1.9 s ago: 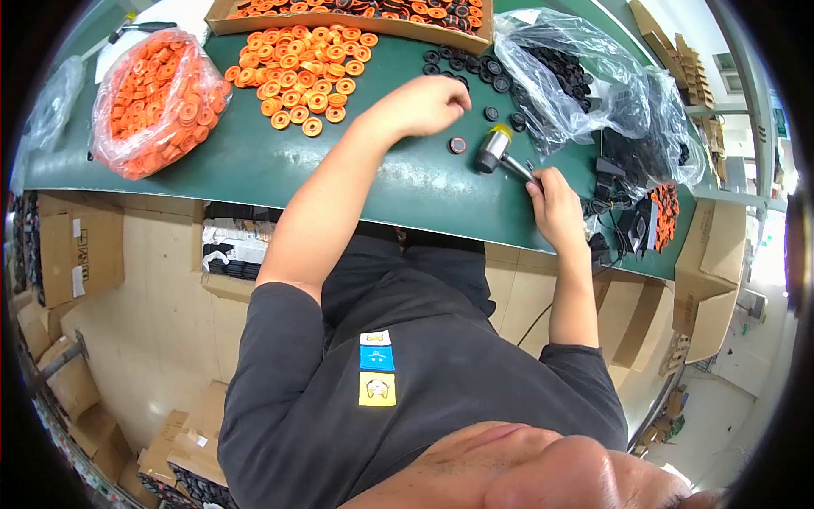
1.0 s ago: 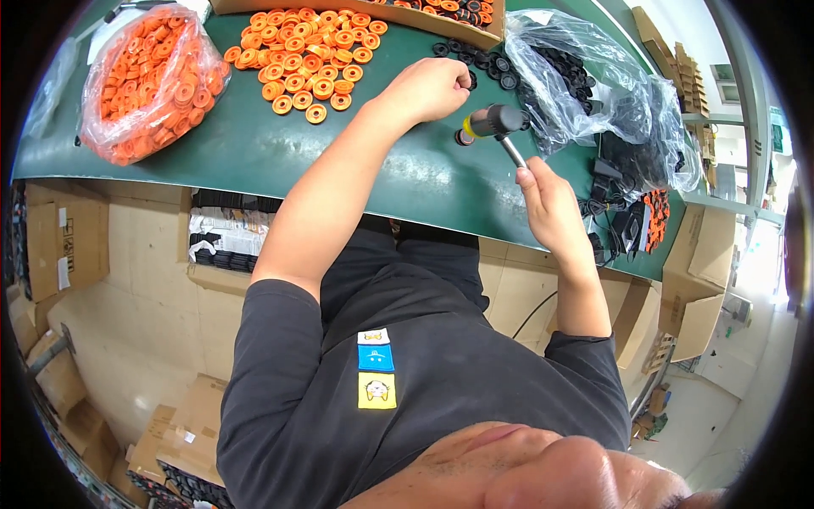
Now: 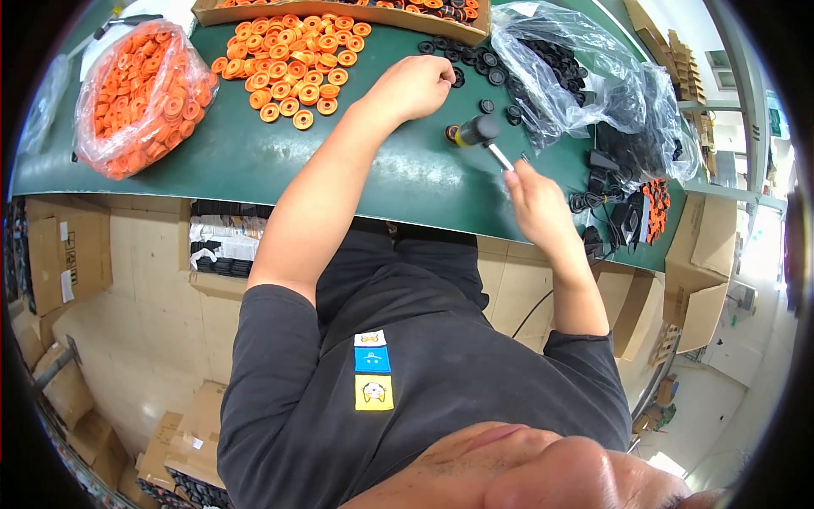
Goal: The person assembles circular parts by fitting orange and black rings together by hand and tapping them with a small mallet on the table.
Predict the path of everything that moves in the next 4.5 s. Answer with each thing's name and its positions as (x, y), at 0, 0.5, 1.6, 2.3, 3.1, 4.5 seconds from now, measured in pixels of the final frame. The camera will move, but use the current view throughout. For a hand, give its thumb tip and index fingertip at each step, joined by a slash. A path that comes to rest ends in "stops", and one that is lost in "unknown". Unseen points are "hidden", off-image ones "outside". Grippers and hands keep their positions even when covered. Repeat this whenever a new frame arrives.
small mallet with yellow and black head: (487, 141) (486, 132) (496, 135) (475, 130) (481, 147) (481, 147)
assembled orange and black round part: (453, 132) (453, 132) (453, 132) (453, 132) (484, 98) (475, 101)
left hand: (444, 83)/(446, 78) (443, 83)/(446, 78) (441, 140)/(453, 112) (435, 138)/(453, 111) (478, 108)/(484, 94) (481, 111)/(485, 97)
right hand: (510, 171)/(521, 181) (506, 161)/(517, 171) (514, 164)/(519, 176) (499, 159)/(508, 171) (491, 125)/(498, 100) (475, 110)/(450, 107)

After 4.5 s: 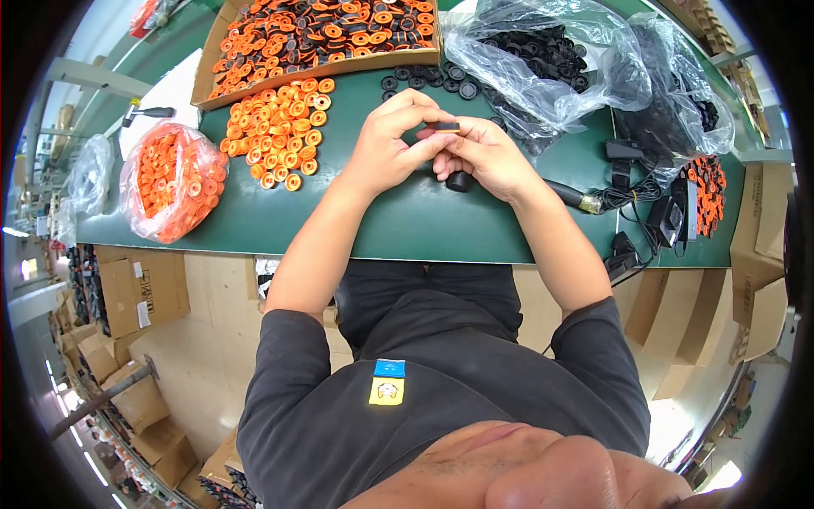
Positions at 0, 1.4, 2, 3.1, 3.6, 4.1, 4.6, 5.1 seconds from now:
orange ring: hidden (278, 174) (398, 91) (433, 95) (432, 98) (430, 101) stops
black round cap: hidden (421, 106) (420, 91) (444, 97) (440, 98) (437, 101) stops
left hand: (447, 136)/(447, 120) (308, 183)/(296, 168) (395, 94)/(402, 82) (431, 99)/(438, 75) (424, 101)/(436, 82) (422, 106)/(435, 86) (421, 107)/(433, 87) (423, 102)/(428, 89)
right hand: (441, 137)/(420, 139) (426, 119)/(414, 95) (433, 102)/(425, 80) (443, 106)/(446, 78) (437, 112)/(441, 84) (436, 115)/(439, 89) stops

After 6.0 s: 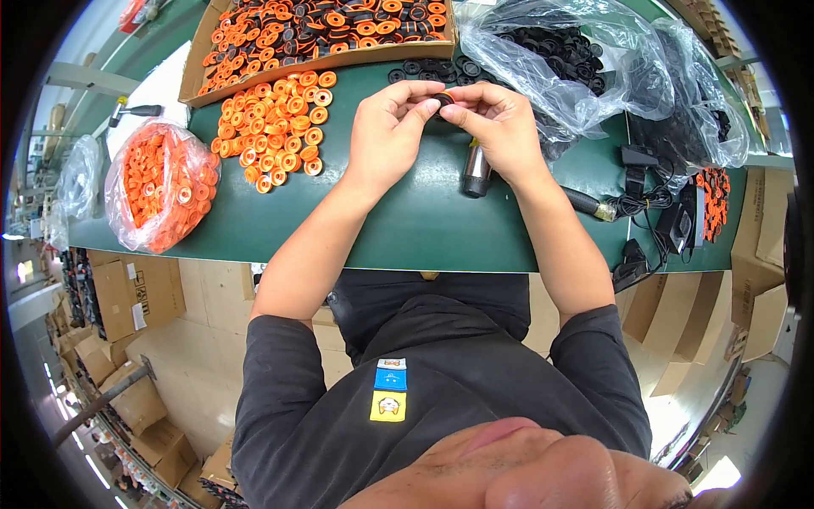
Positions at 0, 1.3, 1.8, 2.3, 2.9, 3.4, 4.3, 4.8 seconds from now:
small mallet with yellow and black head: (482, 171) (506, 166) (462, 170) (456, 169) (459, 172) (462, 164) (452, 163) (469, 149)
orange ring: (444, 98) (429, 170) stops
black round cap: (441, 102) (435, 164) stops
left hand: (433, 102)/(438, 87) (455, 132)/(461, 127) (440, 89)/(445, 84) (440, 87)/(444, 81) unknown
right hand: (444, 110)/(444, 96) (549, 195)/(560, 187) (522, 206)/(529, 203) (512, 209)/(523, 214) (515, 212)/(525, 215) (519, 207)/(526, 210) (510, 207)/(520, 211) (516, 193)/(524, 198)

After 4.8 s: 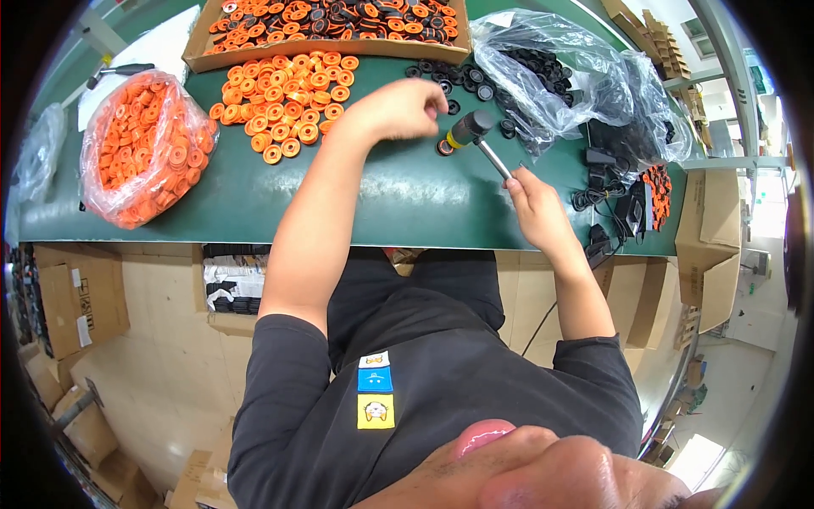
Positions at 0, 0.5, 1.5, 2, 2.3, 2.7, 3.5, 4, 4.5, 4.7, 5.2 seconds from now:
small mallet with yellow and black head: (480, 140) (493, 165) (483, 168) stops
orange ring: (444, 149) (437, 122) hidden hidden hidden hidden hidden hidden hidden hidden hidden
black round cap: (445, 146) (436, 121) hidden hidden hidden hidden hidden hidden hidden hidden hidden
orange ring: hidden hidden (285, 113) (372, 86) (429, 76) (448, 89) (455, 97) stops
black round cap: hidden hidden (449, 93) (454, 87) (458, 91) (467, 90) (471, 99) (466, 101) stops
left hand: (437, 125)/(440, 108) (435, 129)/(436, 119) (318, 141)/(297, 115) (387, 77)/(393, 67) (433, 73)/(436, 65) (449, 92)/(450, 76) (457, 106)/(460, 87) (454, 108)/(459, 89) stops
right hand: (509, 182)/(513, 189) (525, 182)/(527, 174) (444, 107)/(450, 87) (449, 96)/(449, 81) (454, 102)/(454, 82) (463, 102)/(468, 79) (465, 113)/(470, 84) (466, 112)/(471, 88) stops

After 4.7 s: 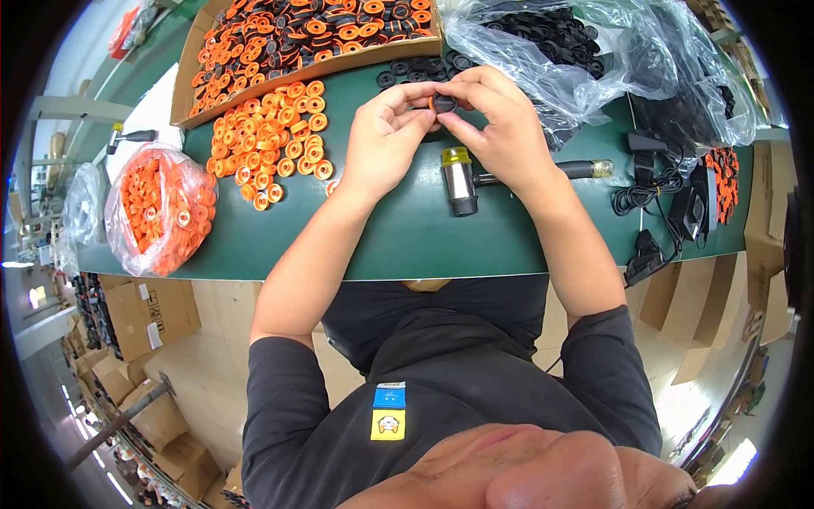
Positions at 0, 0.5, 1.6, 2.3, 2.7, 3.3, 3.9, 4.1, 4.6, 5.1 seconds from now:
right hand: (446, 118)/(441, 91) (447, 117)/(443, 90) (441, 117)/(440, 90) (445, 118)/(441, 91) (444, 121)/(442, 95) (440, 125)/(440, 99) (435, 112)/(431, 93) (434, 112)/(431, 97) (433, 117)/(431, 104) (448, 96)/(433, 103)

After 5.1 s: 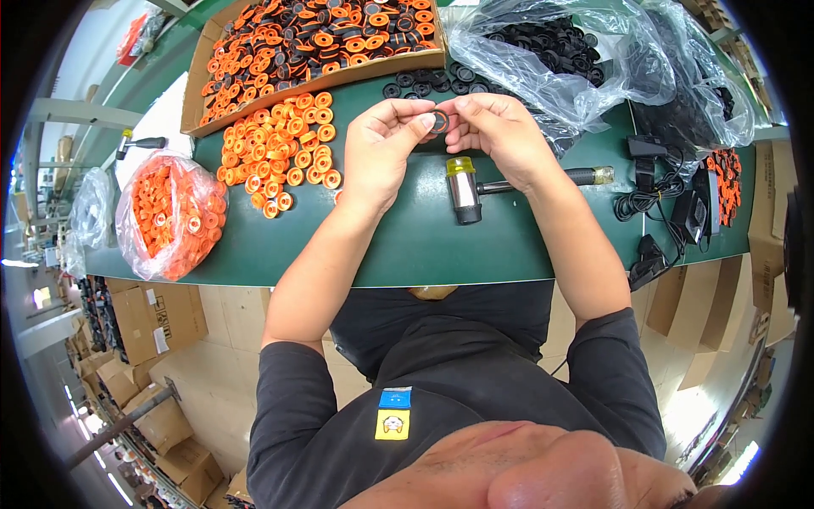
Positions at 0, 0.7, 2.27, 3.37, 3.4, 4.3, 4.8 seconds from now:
small mallet with yellow and black head: (485, 187) (485, 187) (466, 170) (452, 177) (451, 176) (458, 159) (490, 114)
orange ring: (438, 122) (443, 111) (442, 165) stops
black round cap: (438, 122) (442, 114) (443, 162) stops
left hand: (429, 116)/(431, 105) (436, 120)/(439, 105) (401, 82)/(410, 79) (406, 80)/(409, 78) (405, 80)/(409, 78) (403, 85)/(406, 82) (409, 140)/(411, 133)
right hand: (452, 107)/(438, 114) (445, 118)/(441, 109) (509, 194)/(525, 194) (492, 201)/(508, 198) (494, 200)/(509, 198) (499, 185)/(518, 190) (520, 145)/(530, 150)

